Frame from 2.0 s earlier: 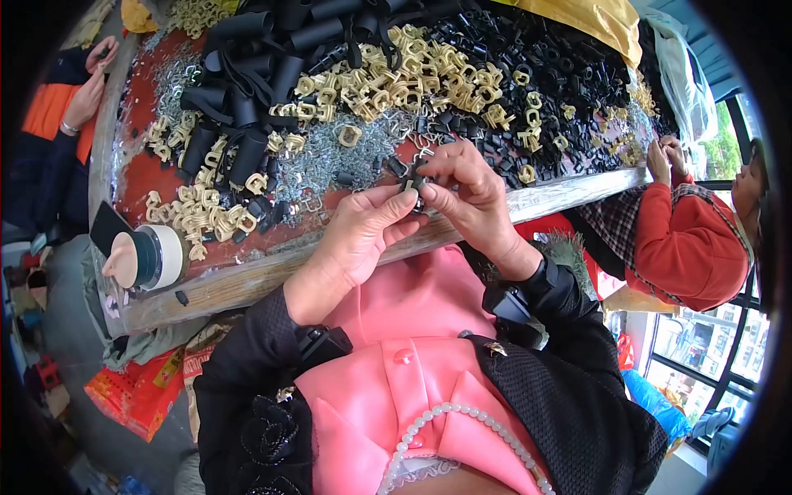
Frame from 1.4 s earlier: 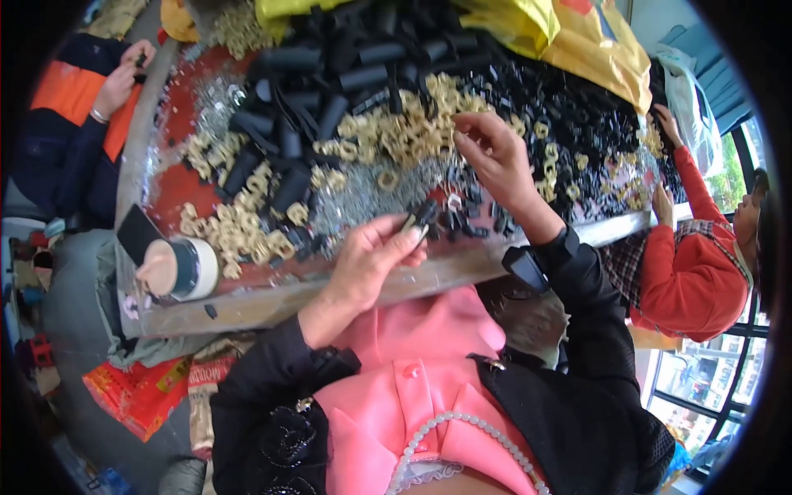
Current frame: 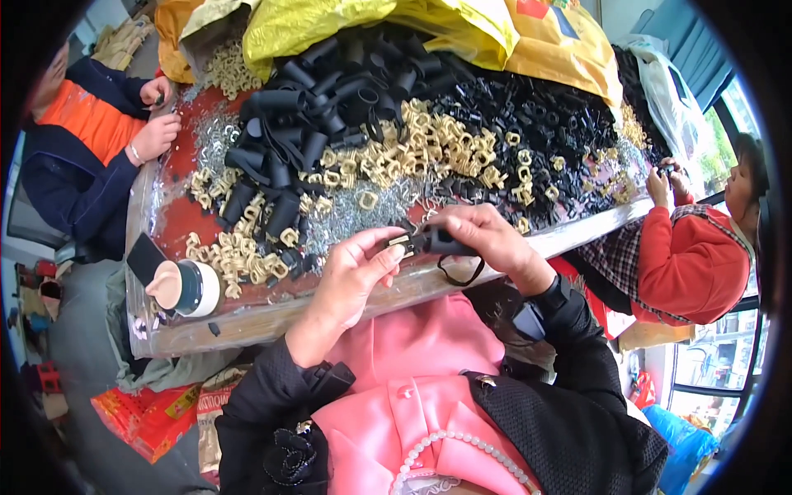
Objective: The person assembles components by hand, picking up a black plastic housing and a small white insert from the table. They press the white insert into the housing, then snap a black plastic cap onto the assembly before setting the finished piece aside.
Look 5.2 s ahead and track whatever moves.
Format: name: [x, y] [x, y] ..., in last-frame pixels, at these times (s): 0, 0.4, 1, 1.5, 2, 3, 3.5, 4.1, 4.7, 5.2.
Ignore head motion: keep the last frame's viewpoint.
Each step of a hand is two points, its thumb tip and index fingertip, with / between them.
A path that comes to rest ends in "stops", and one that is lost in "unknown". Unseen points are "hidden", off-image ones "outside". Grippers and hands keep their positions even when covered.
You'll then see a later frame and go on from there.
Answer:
black plastic housing with cream insert: [403, 244] [407, 263] [404, 271] hidden hidden hidden hidden hidden hidden hidden
black tubular cap with strap: [448, 243] [441, 263] [431, 276] [433, 280] [432, 260] [582, 355] hidden hidden hidden hidden
black plastic housing: hidden hidden hidden hidden hidden hidden hidden [449, 226] [372, 248] [379, 244]
left hand: [400, 251]/[402, 236] [410, 267]/[410, 254] [413, 276]/[414, 261] [410, 264]/[411, 240] [422, 266]/[418, 234] [515, 248]/[511, 242] [468, 251]/[468, 245] [463, 225]/[465, 221] [388, 244]/[389, 235] [400, 252]/[397, 237]
right hand: [454, 219]/[434, 220] [445, 251]/[430, 240] [441, 252]/[428, 252] [437, 318]/[396, 249] [424, 282]/[415, 227] [581, 371]/[591, 355] [570, 166]/[579, 154] [466, 246]/[467, 220] [435, 228]/[428, 217] [426, 222]/[427, 215]

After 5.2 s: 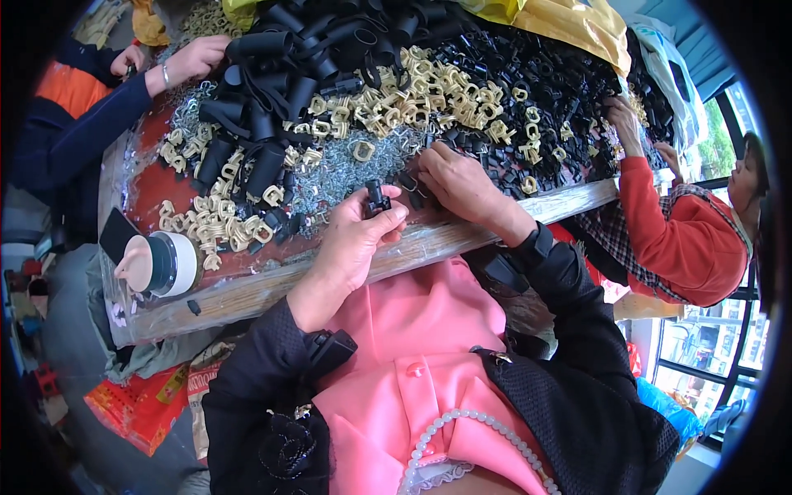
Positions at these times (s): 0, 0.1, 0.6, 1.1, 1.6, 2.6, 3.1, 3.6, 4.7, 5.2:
black plastic housing: [376, 199] [381, 198] [397, 193] [391, 191] [415, 197] [424, 195] [414, 189] [417, 172] [419, 187] [429, 195]
left hand: [401, 209]/[397, 191] [406, 208]/[401, 191] [422, 199]/[417, 196] [414, 194]/[414, 197] [412, 191]/[426, 187] [416, 204]/[429, 202] [399, 196]/[410, 195] [398, 182]/[412, 176] [406, 194]/[423, 184] [412, 202]/[427, 194]
right hand: [426, 176]/[428, 168] [427, 171]/[430, 167] [429, 183]/[419, 177] [427, 203]/[429, 195] [442, 210]/[446, 199] [436, 216]/[437, 201] [452, 146]/[454, 146] [442, 184]/[437, 194] [447, 196]/[446, 207] [460, 202]/[465, 204]

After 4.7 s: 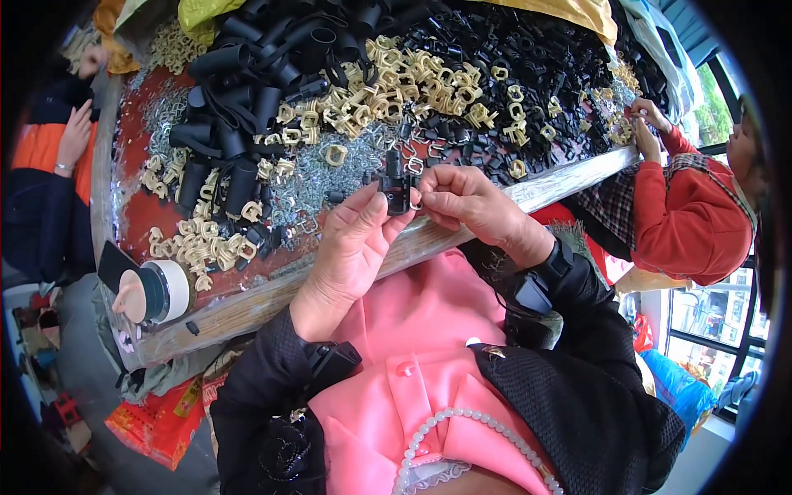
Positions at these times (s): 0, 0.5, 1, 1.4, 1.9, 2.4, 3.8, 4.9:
black plastic housing: [395, 187] [406, 194] [416, 202] [416, 205] [416, 211] [413, 208] [415, 197] [411, 189]
left hand: [380, 198]/[397, 184] [389, 204]/[404, 193] [403, 215]/[417, 202] [401, 213]/[416, 205] [402, 224]/[415, 220] [402, 222]/[413, 215] [412, 215]/[415, 203] [402, 207]/[408, 191]
right hand: [426, 193]/[427, 204] [439, 199]/[445, 200] [437, 214]/[444, 203] [435, 217]/[441, 213] [425, 235]/[432, 202] [423, 230]/[425, 207] [430, 206]/[430, 205] [434, 194]/[436, 199]

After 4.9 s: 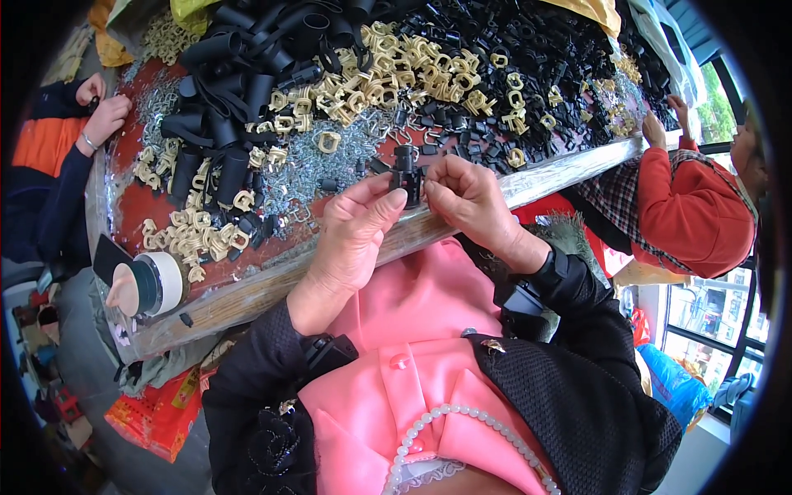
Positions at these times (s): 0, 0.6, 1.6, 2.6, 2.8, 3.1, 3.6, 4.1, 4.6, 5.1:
black plastic housing: [406, 177] [401, 181] [417, 192] [409, 189] [408, 186] [406, 183] [416, 188] [417, 190] [407, 189] [401, 181]
cream plastic insert: [516, 157] [516, 157] [516, 157] [476, 137] [467, 138] [462, 142] [419, 202] [419, 205] [409, 201] [404, 194]
left hand: [396, 195]/[402, 178] [387, 198]/[397, 182] [402, 205]/[414, 195] [397, 200]/[408, 190] [401, 198]/[411, 190] [397, 198]/[407, 187] [407, 206]/[417, 191] [407, 207]/[417, 198] [401, 198]/[409, 197] [395, 192]/[405, 189]
right hand: [430, 182]/[432, 187] [439, 191]/[446, 194] [437, 212]/[441, 204] [478, 153]/[481, 138] [467, 150]/[467, 141] [471, 136]/[471, 138] [436, 186]/[435, 195] [428, 196]/[433, 199] [491, 138]/[489, 127] [470, 138]/[459, 150]

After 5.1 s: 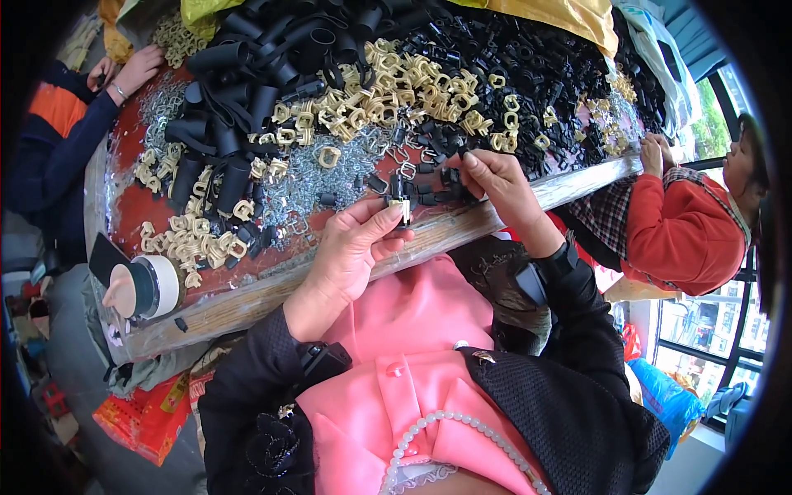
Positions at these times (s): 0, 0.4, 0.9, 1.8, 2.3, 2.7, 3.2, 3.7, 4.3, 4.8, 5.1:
black plastic housing: [398, 198] [395, 195] [400, 196] [334, 203] [308, 186] [351, 198] [368, 241] [377, 260] [378, 252] [376, 253] [377, 246]
cream plastic insert: [401, 212] [392, 207] [389, 207] [324, 201] [290, 198] [320, 213] [359, 253] [367, 257] [376, 261] [380, 254] hidden
small black plastic button: [465, 153] [430, 193] hidden hidden hidden hidden hidden hidden hidden hidden hidden
black tubular cap with strap: hidden hidden hidden hidden [370, 28] [409, 181] [408, 242] [413, 257] [415, 249] stops
left hand: [392, 208]/[402, 206] [394, 206]/[399, 201] [396, 214]/[406, 205] [324, 201]/[338, 191] [298, 191]/[310, 173] [337, 207]/[351, 186] [374, 238]/[378, 226] [375, 258]/[380, 245] [369, 244]/[377, 237] [383, 253]/[386, 242] [388, 246]/[391, 230]
right hand: [467, 158]/[455, 169] [442, 189]/[434, 219] [411, 209]/[419, 209] [303, 57]/[310, 33] [367, 28]/[362, 20] [404, 208]/[392, 167] [407, 267]/[394, 223] [406, 280]/[393, 238] [405, 272]/[399, 235] [401, 274]/[398, 240] [396, 277]/[387, 224]

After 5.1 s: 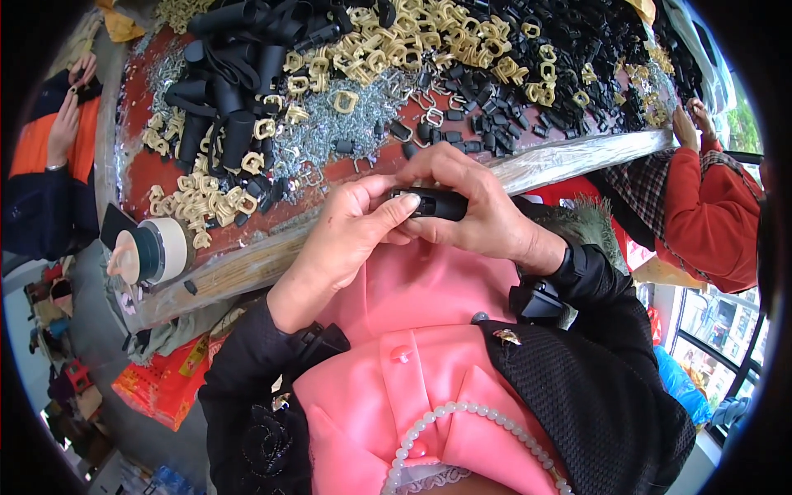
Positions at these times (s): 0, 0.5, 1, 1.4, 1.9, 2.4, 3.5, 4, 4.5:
black tubular cap with strap: [436, 204] [441, 212] [587, 213] hidden hidden hidden hidden hidden hidden
black plastic housing: hidden hidden hidden hidden hidden [445, 154] [357, 170] [383, 174] [373, 159]
left hand: [411, 197]/[415, 181] [421, 209]/[415, 162] [461, 188]/[455, 157] [462, 117]/[453, 110] [406, 144]/[415, 136] [429, 138]/[446, 140] [383, 172]/[376, 156] [400, 170]/[390, 164] [396, 154]/[387, 156]
right hand: [419, 233]/[410, 173] [429, 267]/[398, 179] [579, 226]/[573, 203] [621, 229]/[627, 214] [555, 32]/[563, 22] [468, 145]/[464, 120] [417, 124]/[415, 119] [410, 174]/[405, 180] [408, 155]/[403, 164]

